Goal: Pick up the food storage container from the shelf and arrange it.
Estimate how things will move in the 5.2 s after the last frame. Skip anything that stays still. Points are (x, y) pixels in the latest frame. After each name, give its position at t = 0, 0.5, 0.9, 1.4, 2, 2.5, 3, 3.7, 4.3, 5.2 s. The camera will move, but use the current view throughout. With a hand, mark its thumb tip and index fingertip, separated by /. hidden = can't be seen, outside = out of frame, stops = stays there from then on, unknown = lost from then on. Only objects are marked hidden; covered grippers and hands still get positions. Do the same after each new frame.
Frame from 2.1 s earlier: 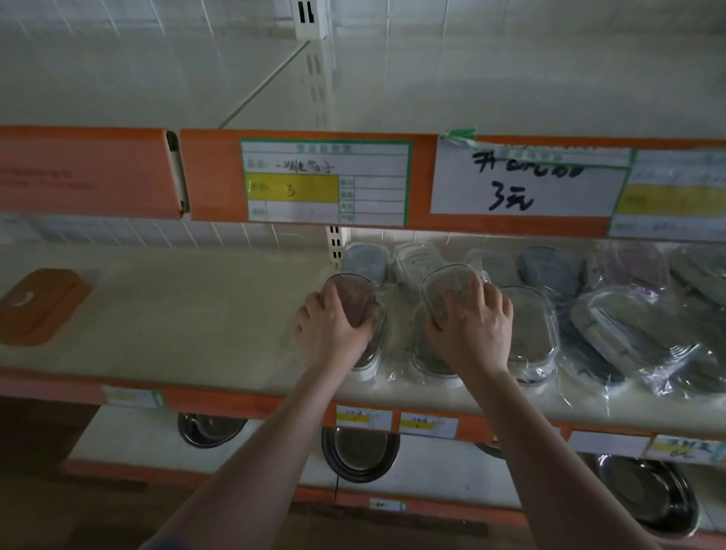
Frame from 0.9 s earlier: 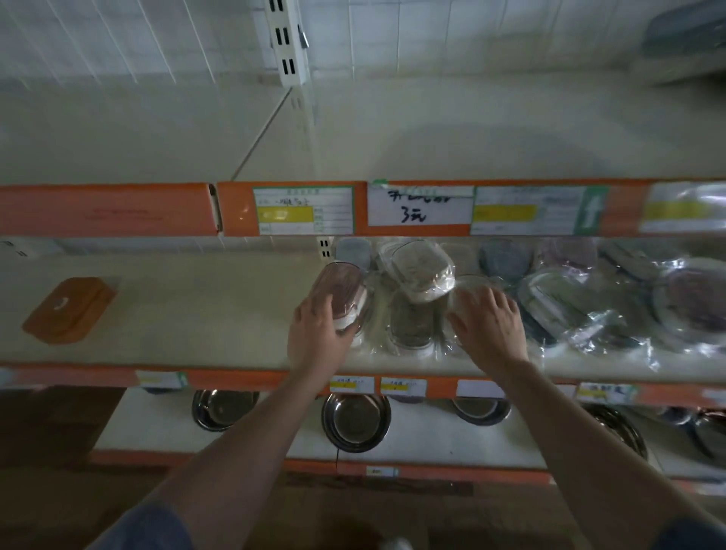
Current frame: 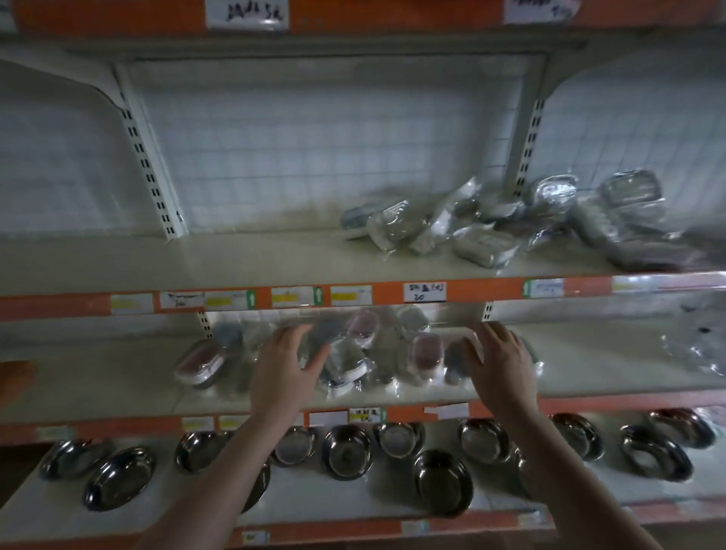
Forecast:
wrapped clear-lid container: (432, 230) (432, 230) (432, 230) (432, 230) (436, 231) (435, 241) (438, 256) (440, 253) (449, 246) (409, 308)
wrapped clear-lid container: (485, 245) (485, 245) (485, 245) (485, 245) (500, 244) (518, 235) (533, 231) (523, 229) (547, 231) (533, 303)
left hand: (327, 346)/(311, 327) (409, 283)/(391, 267) (429, 244)/(414, 227) (445, 239)/(428, 222) (453, 239)/(431, 224) (438, 232)/(429, 220) (436, 235)/(426, 234) (458, 253)/(434, 225) (474, 245)/(439, 221) (432, 314)/(387, 281)
right hand: (464, 346)/(469, 330) (548, 309)/(554, 292) (528, 266)/(534, 252) (492, 251)/(495, 228) (509, 254)/(504, 250) (534, 224)/(535, 237) (548, 218)/(541, 222) (517, 254)/(536, 212) (536, 238)/(545, 223) (520, 307)/(533, 288)

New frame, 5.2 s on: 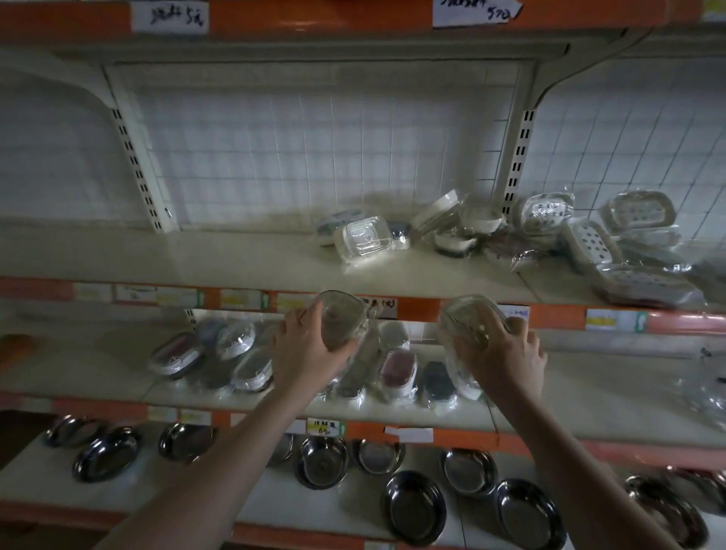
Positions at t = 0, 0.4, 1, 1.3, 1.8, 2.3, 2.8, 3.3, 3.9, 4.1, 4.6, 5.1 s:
wrapped clear-lid container: (340, 323) (330, 378) (426, 386) (443, 388) (438, 380) (434, 363) (439, 368) (445, 390) stops
wrapped clear-lid container: (472, 332) (474, 391) (541, 403) (539, 400) (518, 388) (505, 367) (510, 372) (512, 383) stops
left hand: (357, 333)/(318, 293) (347, 390)/(307, 351) (451, 391)/(412, 365) (466, 391)/(431, 367) (459, 383)/(427, 363) (457, 367)/(426, 348) (461, 377)/(433, 358) (462, 403)/(439, 383) (483, 416)/(459, 388) (516, 381)/(488, 357) (653, 300)/(611, 274) (701, 290)/(656, 254)
right hand: (458, 334)/(481, 314) (449, 393)/(479, 381) (530, 407)/(547, 394) (529, 400)/(548, 394) (510, 387)/(528, 381) (496, 370)/(509, 353) (513, 380)/(519, 371) (531, 415)/(534, 401) (622, 438)/(629, 414) (689, 424)/(695, 399) outside outside

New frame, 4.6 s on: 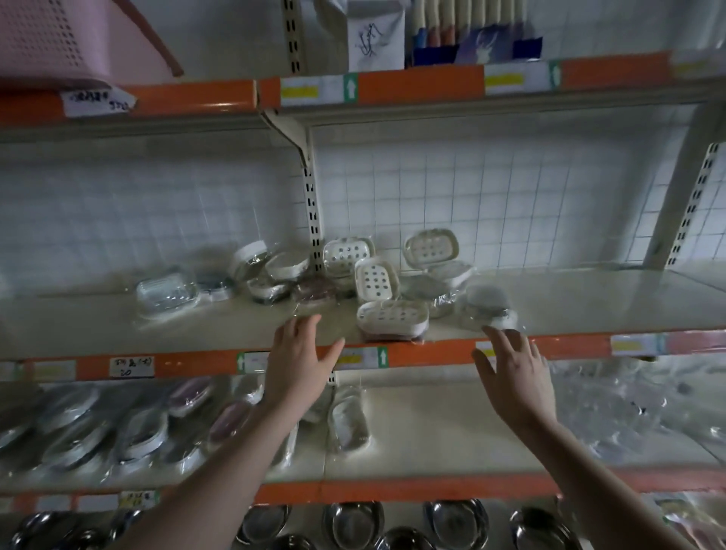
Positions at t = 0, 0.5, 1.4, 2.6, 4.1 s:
wrapped pink-lid container: (392, 319) (392, 319) (400, 319) (381, 303) (368, 297)
left hand: (340, 337)/(316, 316) (411, 321)/(390, 290) (415, 337)/(404, 304) (381, 289)/(386, 290) (393, 308)/(349, 271)
right hand: (477, 354)/(486, 332) (506, 315)/(516, 297) (463, 302)/(480, 292) (470, 296)/(476, 292) (468, 298)/(474, 290)

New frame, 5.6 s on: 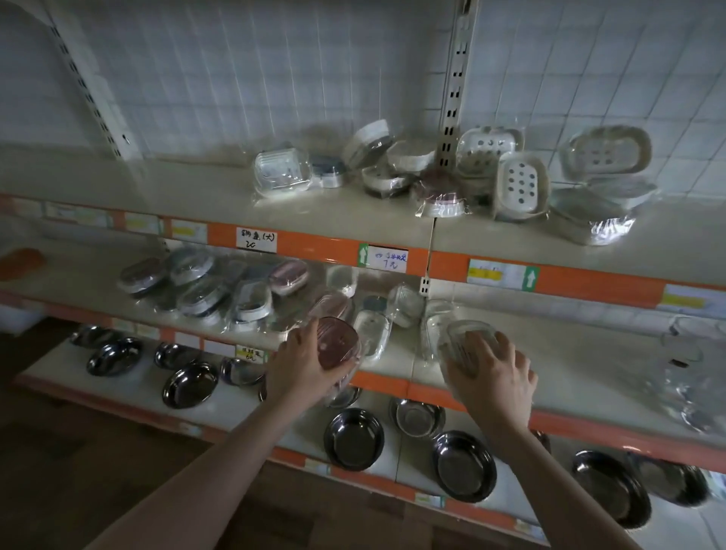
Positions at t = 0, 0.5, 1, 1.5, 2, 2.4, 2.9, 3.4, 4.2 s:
wrapped pink-lid container: (334, 345) (367, 340) (371, 324) (373, 317) (388, 347) (391, 349) (393, 348) (389, 353) (389, 353)
wrapped pale green clear-lid container: (472, 348) (460, 351) (447, 330) (447, 334) (450, 351) (455, 354) (456, 353) (446, 351) hidden
left hand: (358, 358)/(316, 311) (386, 342)/(351, 312) (388, 327)/(355, 303) (389, 324)/(355, 297) (392, 364)/(383, 320) (393, 372)/(388, 325) (389, 359)/(382, 334) (338, 362)/(330, 346) (132, 249)/(131, 225)
right hand: (447, 362)/(465, 340) (442, 352)/(458, 340) (431, 342)/(444, 320) (430, 348)/(446, 322) (437, 372)/(448, 339) (442, 378)/(461, 341) (463, 365)/(471, 349) (431, 373)/(434, 355) (304, 254)/(314, 234)

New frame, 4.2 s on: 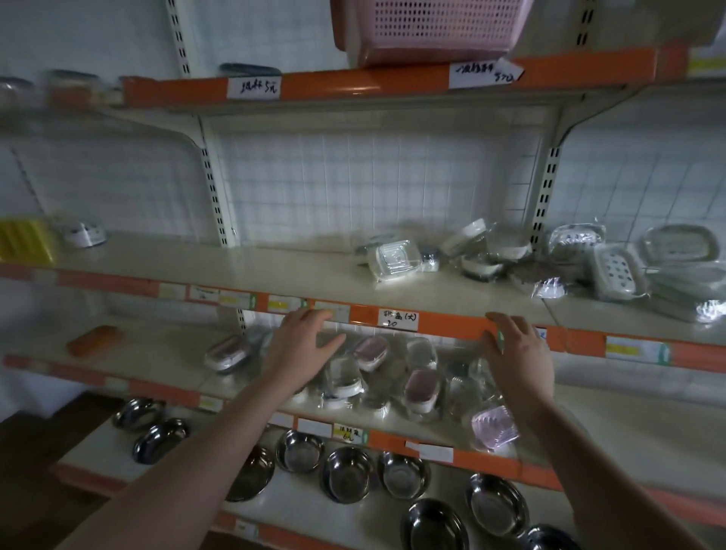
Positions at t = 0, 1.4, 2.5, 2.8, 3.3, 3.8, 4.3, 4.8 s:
wrapped clear-lid container: (395, 260) (399, 255) (296, 263) (299, 265) (299, 265) (285, 259) (260, 291) (262, 334)
wrapped blue-lid container: (374, 245) (374, 245) (372, 247) (370, 251) (366, 260) (369, 268) (363, 272) (365, 345)
left hand: (343, 330)/(332, 308) (400, 270)/(396, 233) (298, 256)/(287, 249) (303, 263)/(286, 255) (300, 270)/(290, 248) (287, 264)/(274, 242) (265, 300)/(246, 274) (272, 352)/(249, 318)
right hand: (488, 333)/(491, 315) (458, 279)/(463, 268) (364, 248)/(373, 233) (361, 252)/(371, 242) (355, 265)/(362, 241) (349, 271)/(369, 255) (339, 281)/(364, 261) (338, 366)/(362, 333)

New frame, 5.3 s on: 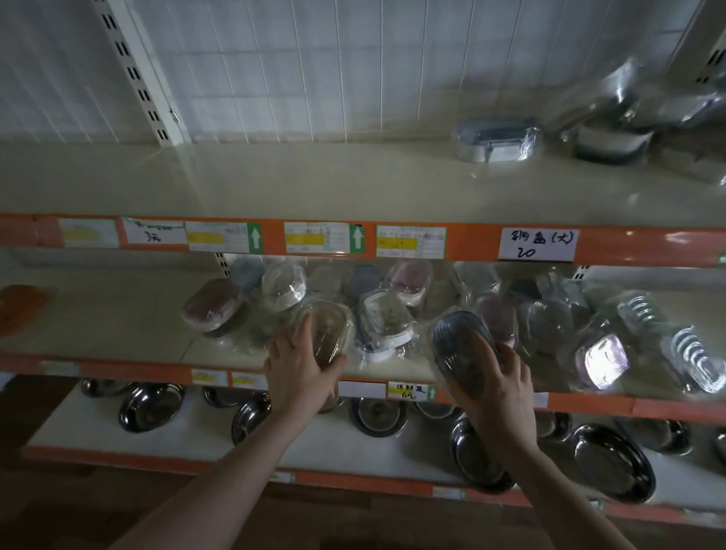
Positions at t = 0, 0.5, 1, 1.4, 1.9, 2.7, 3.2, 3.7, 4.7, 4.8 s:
wrapped clear-lid container: (321, 332) (334, 319) (342, 297) (337, 309) (335, 309) (335, 309) (335, 309) hidden hidden hidden
wrapped blue-lid container: (463, 348) (445, 324) (438, 309) (439, 316) (439, 318) (439, 318) (439, 318) hidden hidden hidden
wrapped blue-lid container: (496, 139) (496, 139) (496, 139) (496, 139) (496, 139) (496, 139) (496, 139) (496, 139) (435, 167) (424, 167)
wrapped white container with clear lid: (596, 96) (596, 96) (596, 96) (596, 96) (596, 96) (596, 96) (596, 96) (596, 96) (560, 117) (551, 117)
left hand: (343, 352)/(303, 312) (354, 327)/(325, 297) (360, 304)/(333, 277) (355, 338)/(325, 305) (372, 385)/(346, 346) (579, 225)/(535, 194) (684, 156)/(589, 157) (558, 116)/(509, 86) (485, 136)/(444, 139) (473, 139)/(433, 143)
right hand: (446, 384)/(473, 336) (432, 330)/(456, 318) (421, 310)/(439, 297) (435, 342)/(451, 327) (516, 380)/(528, 364) outside outside (711, 120)/(715, 107) (580, 134)/(572, 102) (577, 124)/(565, 98)

